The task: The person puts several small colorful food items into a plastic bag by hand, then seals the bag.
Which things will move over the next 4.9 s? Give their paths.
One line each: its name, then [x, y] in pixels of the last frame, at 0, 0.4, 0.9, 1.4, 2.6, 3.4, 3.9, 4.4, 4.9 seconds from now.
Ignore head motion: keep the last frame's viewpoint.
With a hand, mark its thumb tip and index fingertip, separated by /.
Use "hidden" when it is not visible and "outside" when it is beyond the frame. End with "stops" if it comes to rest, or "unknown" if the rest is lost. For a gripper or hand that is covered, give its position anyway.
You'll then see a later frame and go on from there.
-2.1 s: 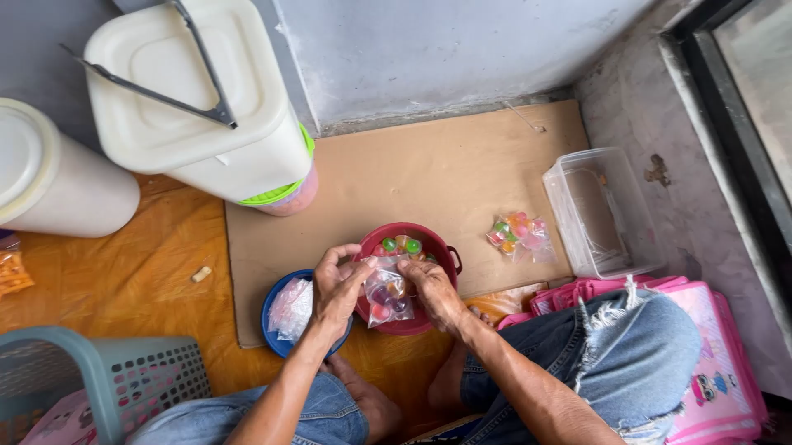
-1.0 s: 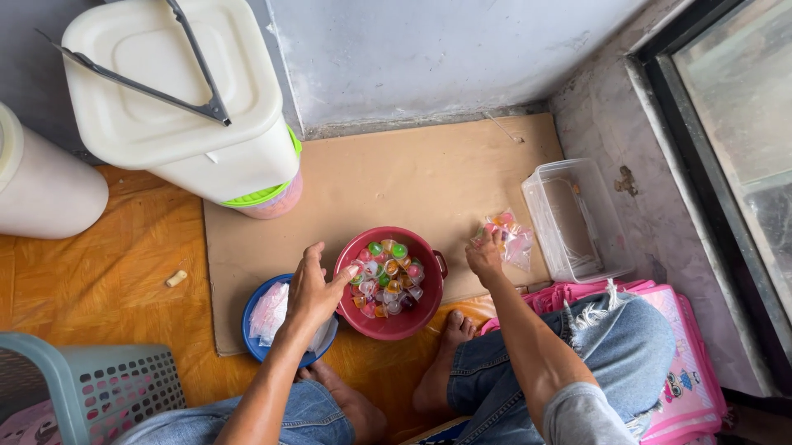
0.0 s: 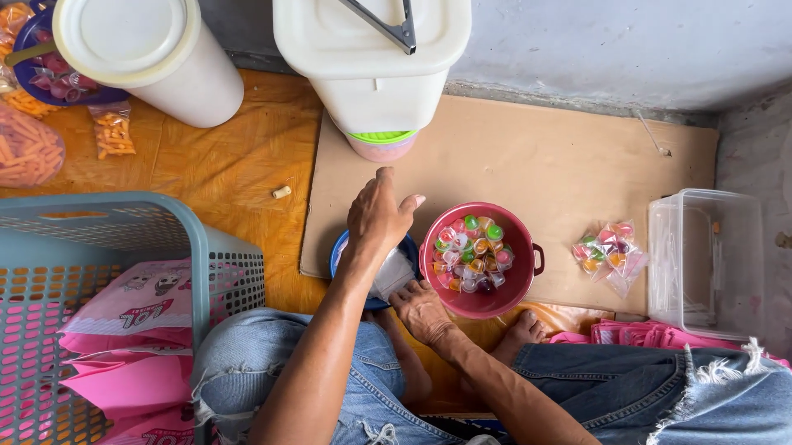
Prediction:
clear bag of pink, purple and orange jelly cups: [616, 252] [616, 252] [616, 252] [616, 252] [633, 235] [640, 237] stops
small clear zip bag: [394, 274] [419, 260] [476, 238] [471, 236] [462, 239] [485, 254] [456, 223] [418, 219] [436, 216]
white jelly cup: hidden hidden hidden hidden hidden hidden hidden [462, 264] [456, 240]
left hand: [415, 198]/[391, 175] [455, 208]/[443, 218] [465, 244]/[457, 226] [485, 242]/[479, 237] [461, 239]/[458, 237] [475, 251]/[475, 242] [475, 229]/[464, 231] [433, 211]/[433, 220] [462, 223]/[455, 225]
right hand: [403, 307]/[398, 303] [438, 251]/[425, 245] [521, 235]/[536, 219] [468, 254]/[469, 256] [568, 252]/[598, 250] [492, 247]/[490, 250] [474, 233]/[475, 236] [460, 275]/[460, 265] [457, 249]/[463, 240]

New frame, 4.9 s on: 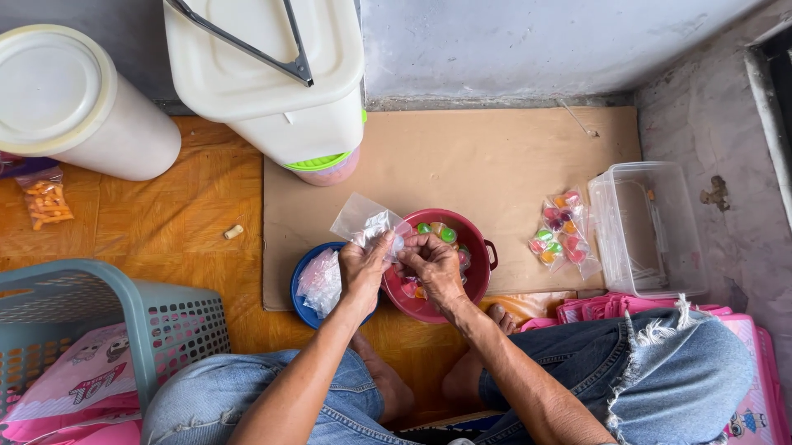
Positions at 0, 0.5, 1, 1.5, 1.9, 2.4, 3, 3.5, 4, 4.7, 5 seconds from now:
small clear zip bag: [371, 226] [361, 221] [363, 227] [372, 230] [383, 228] [393, 235] [375, 233] [368, 233] [370, 236] [379, 234] [369, 231]
white jelly cup: [396, 246] [365, 227] [362, 229] [373, 228] [376, 220] [376, 219] [357, 219] [352, 222] [354, 223] [361, 221] [349, 219]
pink jelly cup: hidden hidden hidden hidden [390, 233] [373, 234] [353, 236] [346, 239] [350, 238] [362, 239] [351, 237]
orange jelly cup: hidden hidden hidden hidden hidden hidden hidden hidden [402, 241] [380, 231] [368, 228]
left hand: [396, 229]/[392, 232] [384, 224]/[378, 225] [389, 227]/[381, 227] [401, 230]/[394, 229] [412, 236]/[400, 227] [390, 222]/[393, 218] [388, 228]/[369, 223] [382, 223]/[366, 229] [385, 224]/[367, 223] [404, 234]/[381, 222] [390, 228]/[366, 220]
right hand: [398, 255]/[403, 245] [410, 260]/[410, 259] [399, 276]/[401, 269] [403, 251]/[414, 243] [407, 246]/[405, 241] [409, 260]/[401, 268] [421, 251]/[417, 244] [406, 283]/[404, 271] [401, 251]/[418, 238] [406, 247]/[400, 241] [421, 281]/[420, 276]

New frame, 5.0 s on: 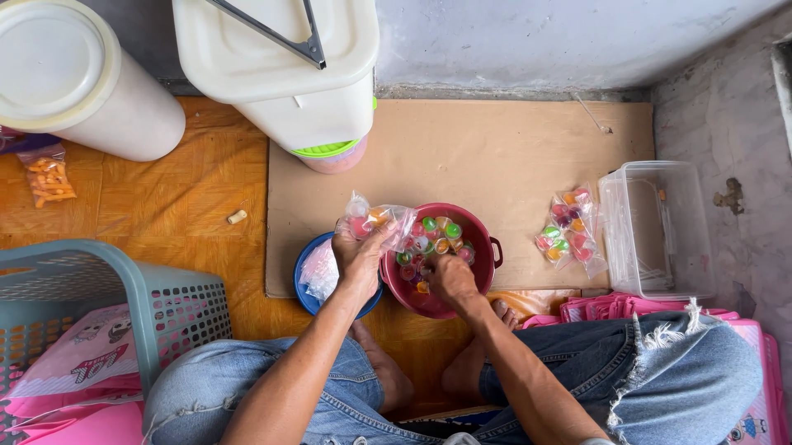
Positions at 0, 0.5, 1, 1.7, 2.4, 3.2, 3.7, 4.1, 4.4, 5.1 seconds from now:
small clear zip bag: [377, 222] [380, 223] [374, 221] [381, 223] [378, 220] [390, 215] [441, 248] [441, 247] [443, 246] [444, 253]
pink jelly cup: [359, 227] [361, 225] [355, 224] [367, 225] [365, 225] [370, 222] [444, 267] [443, 267] [447, 268] hidden
orange jelly cup: [376, 219] [377, 215] [371, 213] [381, 215] [377, 212] [384, 207] [429, 255] [428, 256] [430, 258] [435, 262]
orange jelly cup: hidden hidden [432, 244] [412, 234] [419, 227] [435, 242] [446, 252] [444, 251] [447, 251] [452, 257]
left hand: [399, 220]/[375, 211] [403, 217]/[379, 212] [391, 214]/[375, 216] [407, 224]/[385, 214] [403, 217]/[378, 211] [406, 221]/[384, 209] [431, 234]/[434, 234] [436, 230]/[439, 237] [439, 230]/[437, 243] [443, 236]/[445, 245]
right hand: [427, 274]/[425, 269] [420, 284]/[429, 278] [429, 256]/[430, 240] [416, 239]/[420, 230] [428, 233]/[431, 224] [418, 232]/[414, 238] [451, 234]/[461, 218] [467, 230]/[476, 222] [466, 227]/[475, 220] [457, 234]/[468, 223]

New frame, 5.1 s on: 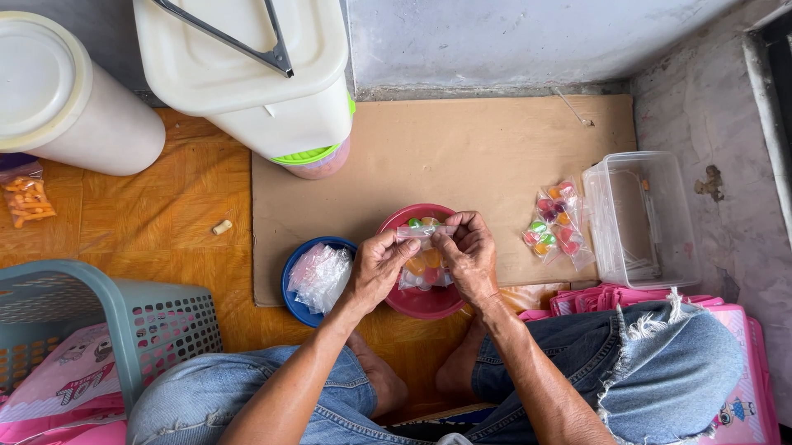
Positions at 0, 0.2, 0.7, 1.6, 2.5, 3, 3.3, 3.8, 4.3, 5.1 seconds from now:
small clear zip bag: [424, 255] [423, 255] [415, 258] [426, 249] [424, 263] [419, 269] [436, 265] [452, 259] [556, 233] [556, 233]
orange jelly cup: [416, 265] hidden hidden [414, 259] [439, 269] hidden hidden hidden hidden hidden
orange jelly cup: [432, 258] [425, 262] [417, 265] [430, 260] [457, 267] [460, 283] [477, 292] [484, 313] hidden hidden
left hand: [421, 238]/[424, 247] [421, 245]/[416, 229] [411, 246]/[405, 229] [402, 240]/[393, 212] [438, 246]/[438, 242] [446, 255]/[448, 258] [471, 265]/[469, 265] [480, 267]/[484, 273] [450, 263]/[436, 256] [303, 230]/[273, 199]
right hand: [437, 235]/[447, 223] [430, 239]/[441, 226] [418, 245]/[430, 232] [444, 233]/[459, 229] [474, 236]/[489, 234] [462, 244]/[474, 239] [477, 261]/[496, 250] [511, 273]/[494, 274] [543, 260]/[543, 268] [356, 306]/[349, 291]

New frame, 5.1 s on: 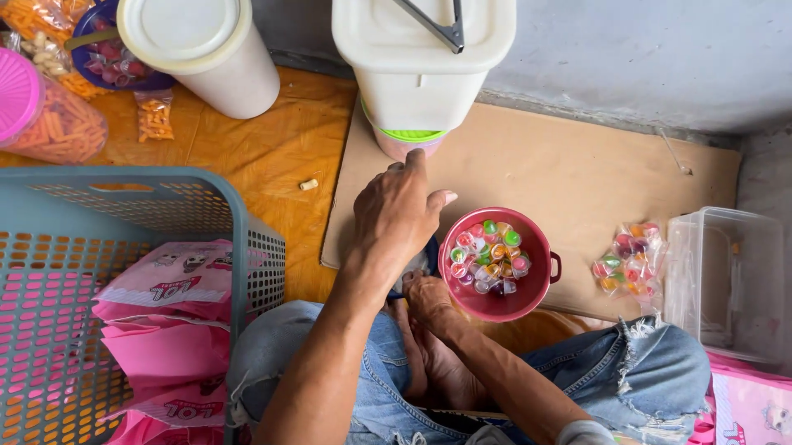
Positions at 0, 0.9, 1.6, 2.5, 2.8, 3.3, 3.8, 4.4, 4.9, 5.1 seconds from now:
small clear zip bag: hidden [496, 253] [446, 220] [450, 222] [460, 229] [453, 225] [456, 226] [462, 225] [480, 227] [488, 232]
orange jelly cup: hidden hidden hidden [486, 250] [475, 240] [456, 223] [456, 221] [472, 225] [485, 220] [482, 221]
white jelly cup: hidden hidden hidden hidden hidden hidden [509, 256] [488, 234] [500, 237] [487, 244]
left hand: [445, 196]/[420, 162] [528, 271]/[488, 279] [465, 223]/[450, 223] [472, 227]/[456, 228] [498, 239]/[475, 231] [485, 232]/[463, 220] [490, 231]/[465, 222] [499, 243]/[480, 222] [475, 219]/[482, 235] [461, 205]/[469, 205]
right hand: [416, 291]/[411, 275] [497, 274]/[499, 278] [495, 280]/[493, 274] [470, 261]/[489, 236] [486, 254]/[494, 238] [476, 273]/[478, 258] [498, 256]/[514, 246] [493, 248]/[496, 230] [491, 243]/[494, 236] [490, 243]/[488, 237]

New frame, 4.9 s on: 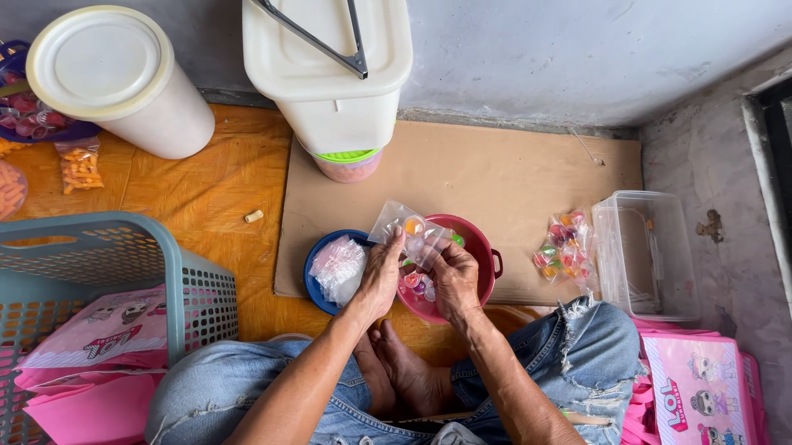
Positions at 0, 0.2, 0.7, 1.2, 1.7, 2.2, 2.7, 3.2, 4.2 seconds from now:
small clear zip bag: [410, 234] [417, 237] [412, 241] [395, 229] [387, 229] [394, 234] [392, 230] [394, 225] [385, 224]
orange jelly cup: [413, 226] [410, 228] [404, 226] [383, 217] [373, 218] [380, 223] [377, 219] [378, 216] [369, 214]
white jelly cup: [429, 240] [418, 248] [407, 248] [381, 234] [371, 233] [378, 239] [378, 234] [381, 231] [370, 228]
green jelly cup: hidden hidden hidden hidden hidden [425, 241] [401, 233] [399, 221] [387, 218]
left hand: [402, 227]/[415, 241] [388, 216]/[397, 214] [402, 225]/[403, 221] [416, 232]/[389, 216] [405, 228]/[382, 220] [414, 232]/[386, 220] [417, 236]/[383, 218] [411, 235]/[379, 214] [402, 224]/[369, 214]
right hand: [422, 247]/[424, 240] [421, 246]/[418, 242] [422, 260]/[413, 257] [403, 274]/[421, 274] [412, 267]/[407, 265] [439, 242]/[440, 236] [415, 248]/[413, 239] [449, 229]/[446, 225] [438, 244]/[441, 236]

